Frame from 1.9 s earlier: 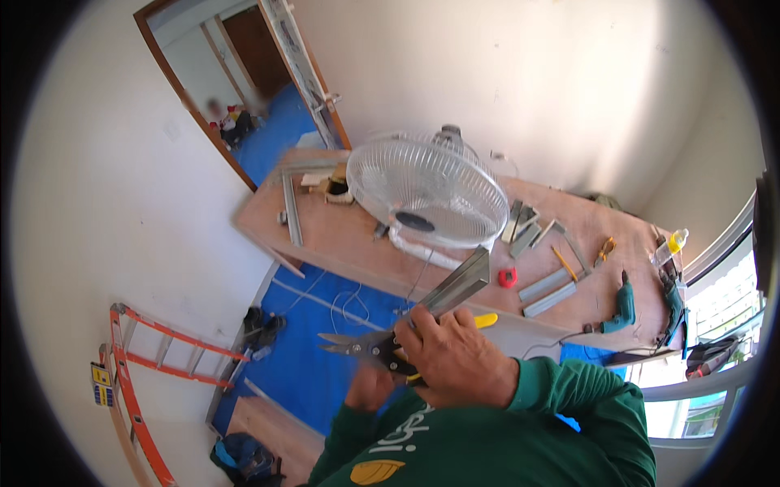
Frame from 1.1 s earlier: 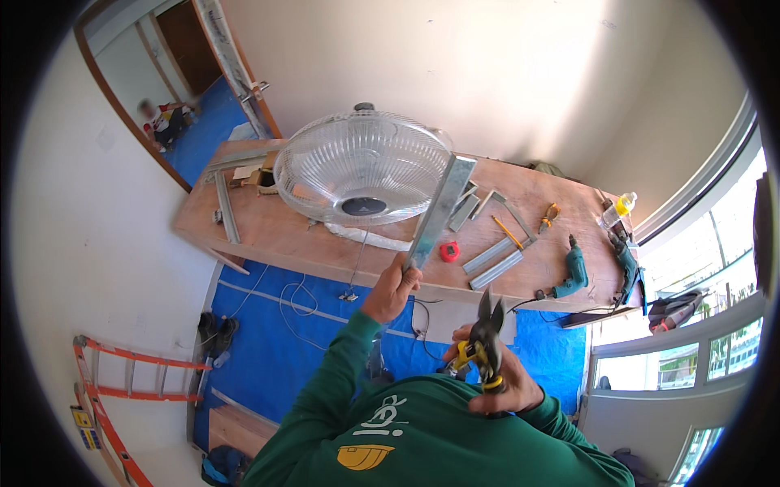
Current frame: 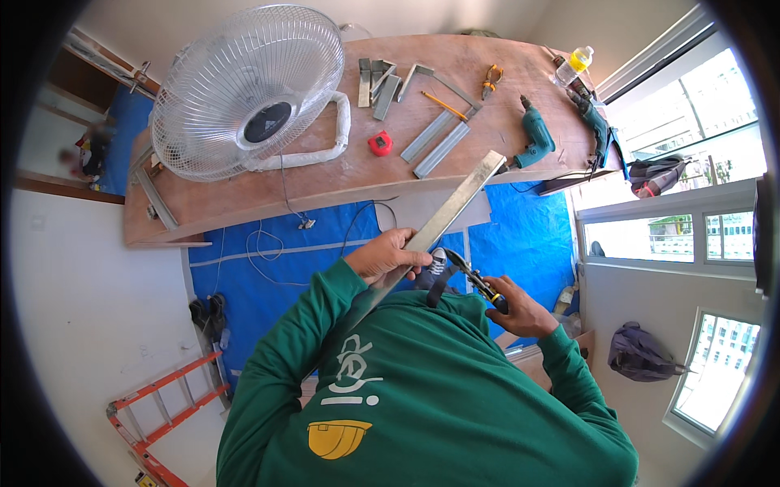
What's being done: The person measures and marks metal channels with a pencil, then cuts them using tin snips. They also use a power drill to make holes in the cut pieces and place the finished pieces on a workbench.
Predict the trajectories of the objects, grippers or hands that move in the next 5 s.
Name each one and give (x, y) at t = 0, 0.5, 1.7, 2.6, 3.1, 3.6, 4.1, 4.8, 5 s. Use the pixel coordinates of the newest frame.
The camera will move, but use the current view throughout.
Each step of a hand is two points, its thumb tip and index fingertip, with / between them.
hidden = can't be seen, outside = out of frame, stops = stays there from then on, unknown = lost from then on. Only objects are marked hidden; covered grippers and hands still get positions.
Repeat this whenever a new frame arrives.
yellow-handled tin snips: (478, 281) (470, 288) (455, 269) (453, 268) (456, 269) (446, 265) (456, 256) (484, 245) (487, 257)
long metal channel: (420, 241) (435, 245) (409, 221) (417, 222) (429, 223) (417, 221) (409, 204) (432, 207) (427, 204)
left hand: (433, 254)/(429, 249) (441, 258)/(428, 246) (414, 232)/(401, 211) (426, 233)/(415, 218) (442, 239)/(427, 220) (434, 232)/(416, 223) (431, 212)/(418, 195) (455, 219)/(437, 196) (442, 214)/(432, 200)
right hand: (489, 312)/(486, 281) (483, 318)/(479, 292) (460, 304)/(463, 270) (453, 298)/(465, 287) (451, 293)/(460, 289) (443, 297)/(446, 286) (458, 291)/(466, 266) (474, 275)/(487, 261) (480, 292)/(490, 273)

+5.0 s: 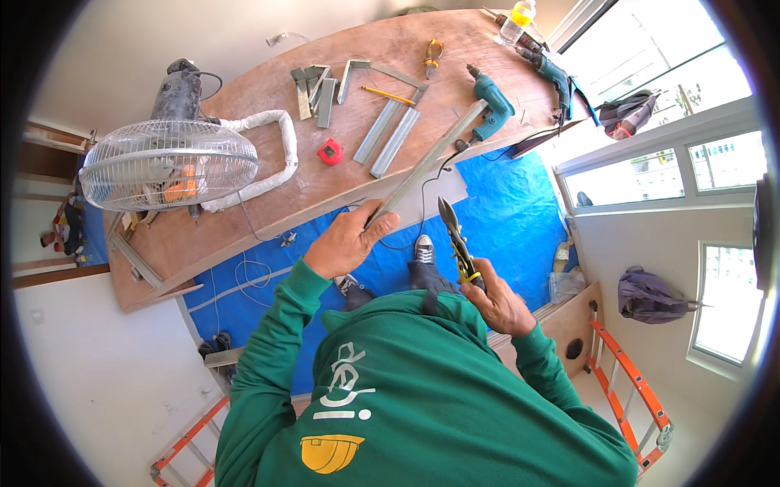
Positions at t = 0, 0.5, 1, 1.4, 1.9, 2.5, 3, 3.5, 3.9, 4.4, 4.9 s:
yellow-handled tin snips: (461, 248) (443, 258) (442, 256) (447, 258) (453, 256) (448, 258) (422, 243) (417, 248) (419, 233) (423, 238) (450, 225)
long metal channel: (381, 212) (392, 219) (396, 219) (400, 223) (406, 220) (412, 226) (391, 217) (372, 230) (377, 217) (372, 206) (340, 201)
left hand: (397, 221)/(388, 204) (406, 226)/(398, 215) (409, 228)/(402, 217) (415, 235)/(407, 212) (423, 233)/(406, 214) (422, 249)/(410, 219) (400, 232)/(386, 213) (369, 238)/(361, 228) (379, 222)/(362, 221) (358, 214)/(352, 209) (341, 207)/(328, 212)
right hand: (460, 288)/(468, 262) (457, 295)/(458, 268) (454, 291)/(457, 263) (453, 290)/(461, 274) (458, 290)/(467, 273) (445, 286)/(454, 288) (422, 270)/(429, 271) (419, 275)/(425, 278) (419, 258)/(428, 264) (425, 267)/(437, 270) (445, 256)/(454, 262)

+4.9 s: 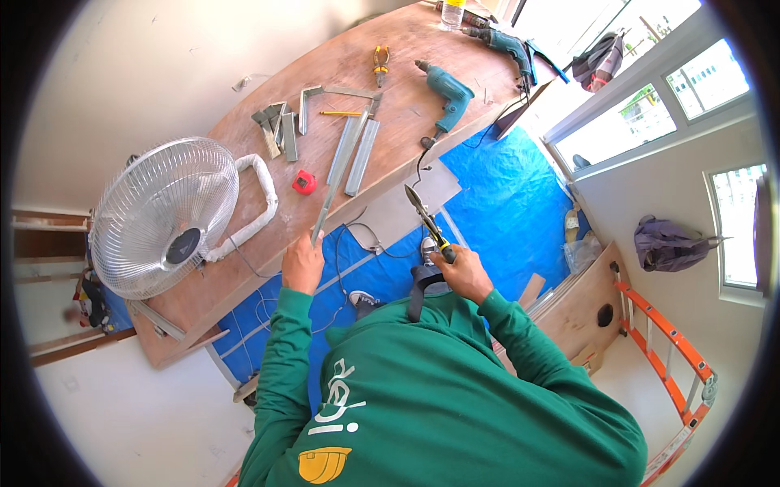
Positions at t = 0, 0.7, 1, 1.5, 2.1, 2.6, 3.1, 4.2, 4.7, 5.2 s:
yellow-handled tin snips: (430, 225) (424, 241) (424, 247) (423, 246) (423, 247) (387, 218) (360, 190) (368, 192) (425, 216) (422, 231)
long metal channel: (319, 228) (324, 237) (331, 246) (330, 244) (328, 244) (338, 181) (288, 155) (303, 157) (318, 195) (340, 219)
left hand: (321, 233)/(312, 240) (326, 248)/(318, 254) (334, 254)/(326, 263) (332, 254)/(324, 262) (331, 254)/(322, 262) (380, 197)/(356, 179) (343, 145)/(329, 140) (342, 146)/(332, 149) (324, 199)/(321, 193) (346, 225)/(339, 214)
right hand: (432, 256)/(444, 260) (432, 269)/(449, 270) (433, 275)/(448, 274) (431, 273)/(447, 274) (431, 271)/(449, 273) (391, 253)/(406, 237) (358, 235)/(388, 226) (368, 235)/(389, 222) (435, 258)/(438, 225) (440, 268)/(441, 234)

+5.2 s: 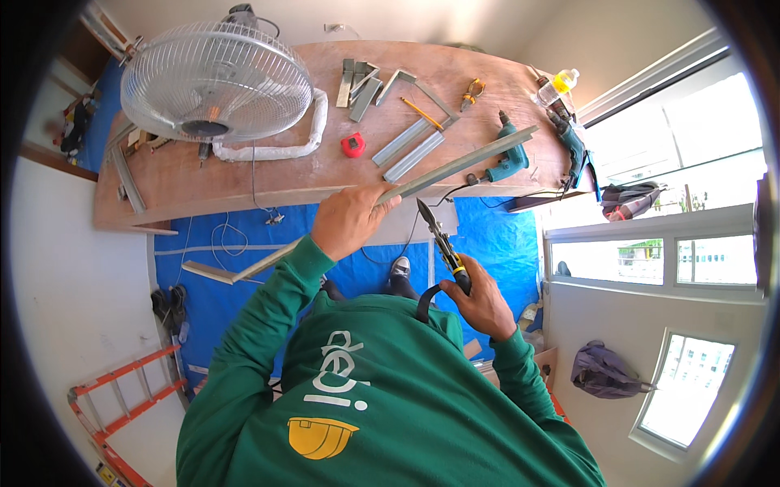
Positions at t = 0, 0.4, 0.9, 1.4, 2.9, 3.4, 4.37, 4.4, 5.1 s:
yellow-handled tin snips: (445, 247) (428, 243) (423, 253) (421, 257) (420, 225) (408, 225) (357, 211) stops
long metal channel: (390, 195) (387, 193) (386, 218) (386, 221) (390, 188) (376, 187) (338, 201) stops
left hand: (395, 203)/(390, 190) (385, 202)/(379, 189) (383, 230)/(395, 206) (381, 233)/(398, 201) (389, 195)/(382, 184) (388, 199)/(362, 194) (337, 217)/(329, 211) stops
right hand: (444, 286)/(457, 259) (426, 282)/(440, 257) (419, 293)/(435, 264) (414, 290)/(432, 258) (420, 261)/(428, 256) (401, 252)/(411, 257) (375, 241)/(393, 241) (374, 241)/(393, 241) (375, 237)/(380, 240)

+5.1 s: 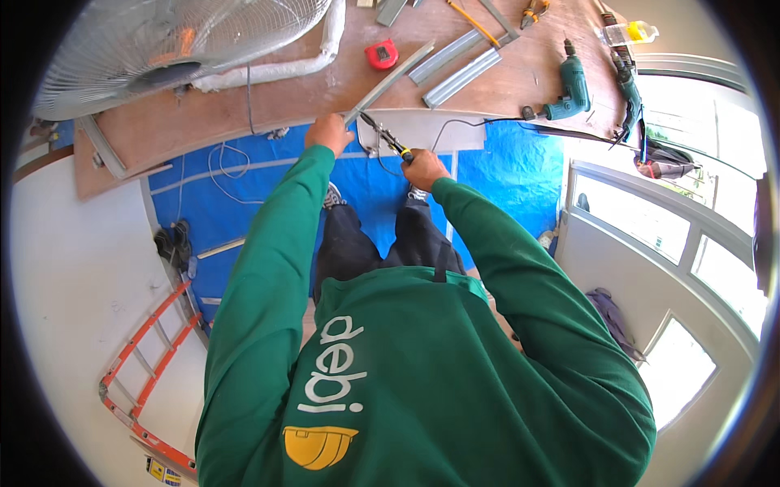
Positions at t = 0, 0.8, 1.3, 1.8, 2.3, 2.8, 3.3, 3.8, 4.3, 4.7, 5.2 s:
yellow-handled tin snips: (389, 138) (514, 58) (512, 47) stops
long metal channel: (352, 114) (378, 174) (351, 188) (423, 278) (291, 257) (291, 271) (292, 305) (186, 312) (256, 364) (292, 399) (299, 378)
left hand: (352, 137)/(341, 130) (364, 189)/(343, 195) (355, 217)/(334, 218) (443, 227)/(403, 189) (200, 300)/(217, 249) (200, 273)/(214, 272) (173, 298)/(192, 297) (118, 236)/(189, 247) (108, 311)/(134, 298) (96, 309)/(128, 298) (113, 298)/(145, 293)
right hand: (403, 162)/(408, 163) (496, 84)/(530, 83) (488, 58)/(525, 55) (617, 43)/(589, 52) (535, 16)/(524, 30) (498, 31)/(499, 55) (512, 27)/(510, 58) (324, 187)/(332, 155) (505, 56)/(474, 75) (509, 91)/(478, 106) (510, 96)/(488, 102)

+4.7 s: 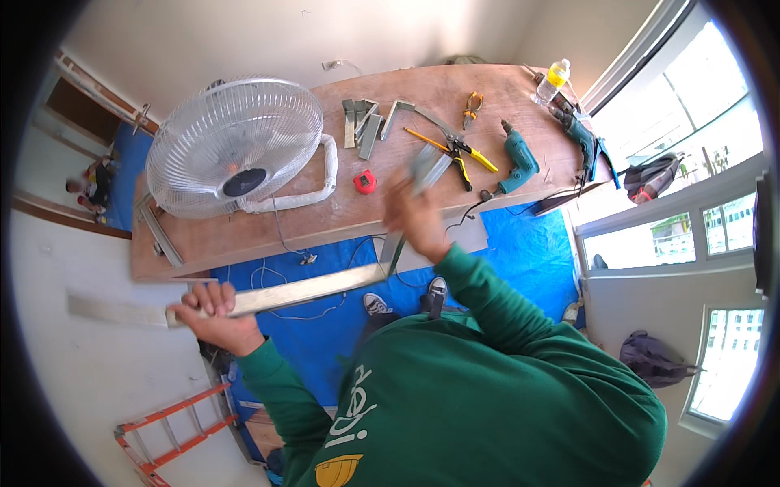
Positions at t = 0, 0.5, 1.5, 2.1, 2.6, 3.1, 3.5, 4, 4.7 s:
long metal channel: (268, 298) (276, 304) (280, 319) (206, 284) (182, 334) (190, 264) (182, 248) (181, 249) hidden
short metal channel piece: hidden hidden hidden hidden (437, 185) (523, 251) (506, 318) (499, 230) (481, 198)
left hand: (168, 303)/(193, 303) (180, 306)/(204, 308) (218, 313)/(242, 311) (221, 269)/(250, 269) (176, 320)/(187, 326) (174, 243)/(170, 245) (184, 241)/(177, 244) (219, 272)/(211, 274) (486, 239)/(467, 200)
right hand: (395, 179)/(393, 196) (407, 182)/(401, 191) (445, 166)/(439, 184) (349, 289)/(335, 276) (425, 200)/(439, 184) (511, 277)/(528, 262) (495, 302)/(511, 306) (519, 206)/(519, 215) (472, 189)/(471, 195)

